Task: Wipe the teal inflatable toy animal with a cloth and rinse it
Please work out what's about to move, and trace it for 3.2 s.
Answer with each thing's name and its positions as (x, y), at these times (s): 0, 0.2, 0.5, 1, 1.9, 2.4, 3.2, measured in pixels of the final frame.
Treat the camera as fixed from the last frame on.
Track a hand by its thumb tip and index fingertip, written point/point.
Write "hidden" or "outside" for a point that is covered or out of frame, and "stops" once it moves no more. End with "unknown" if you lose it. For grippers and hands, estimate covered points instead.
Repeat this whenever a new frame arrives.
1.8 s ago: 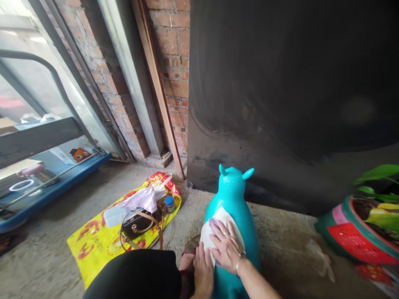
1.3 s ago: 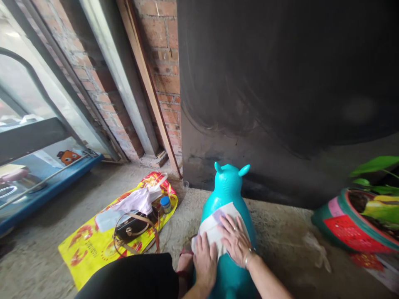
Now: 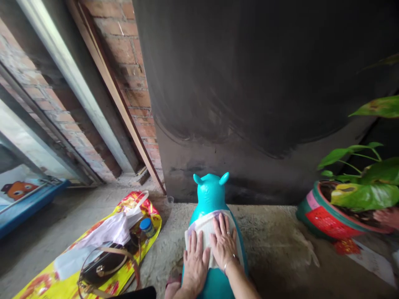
white cloth with purple stripes: (210, 238) (214, 256) (214, 254) (214, 226) (220, 244) (218, 258) (214, 249)
left hand: (205, 249)/(200, 234) (206, 274)/(203, 253) (208, 273)/(205, 252) (215, 236)/(213, 220) (220, 259)/(223, 240) (215, 282)/(215, 259) (206, 262)/(203, 242)
right hand: (214, 236)/(214, 220) (218, 266)/(222, 248) (220, 251)/(227, 236) (223, 216)/(225, 204) (232, 253)/(238, 240) (223, 275)/(235, 256) (216, 262)/(222, 244)

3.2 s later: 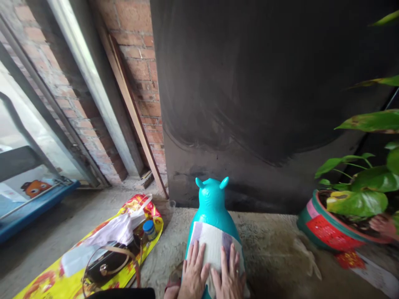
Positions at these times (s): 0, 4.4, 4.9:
white cloth with purple stripes: (214, 252) (207, 261) (211, 246)
right hand: (215, 265)/(222, 247) (212, 295)/(211, 270) (220, 241)/(227, 229)

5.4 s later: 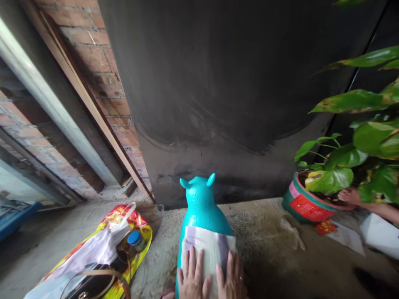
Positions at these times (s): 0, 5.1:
white cloth with purple stripes: (209, 255) outside
left hand: (204, 275)/(200, 253) outside
right hand: (220, 265)/(229, 253) outside

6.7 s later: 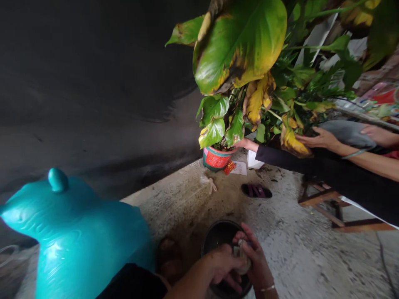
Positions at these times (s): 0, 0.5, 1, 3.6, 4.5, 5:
white cloth with purple stripes: (241, 257) (241, 257) (241, 257) (242, 246) (56, 261) (96, 294)
left hand: (255, 263)/(249, 261) (248, 257)/(246, 259) (254, 283)/(249, 274) unknown
right hand: (245, 243)/(243, 226) (236, 231)/(232, 230) (245, 229)/(239, 230) (251, 245)/(245, 234) (46, 228)/(102, 185) (117, 290)/(135, 284)

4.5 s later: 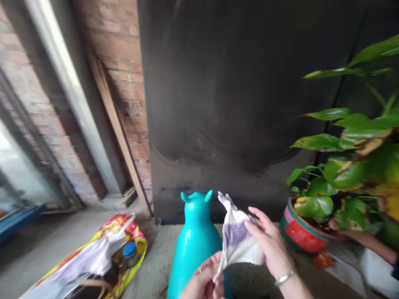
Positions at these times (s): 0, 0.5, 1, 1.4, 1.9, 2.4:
white cloth with purple stripes: (237, 238) (206, 285) (211, 271) (214, 286) (228, 268) (201, 282)
right hand: (245, 220)/(248, 208) (222, 295)/outside (227, 258)/(227, 249) (220, 264)/(214, 255) (247, 243)/(246, 238) unknown

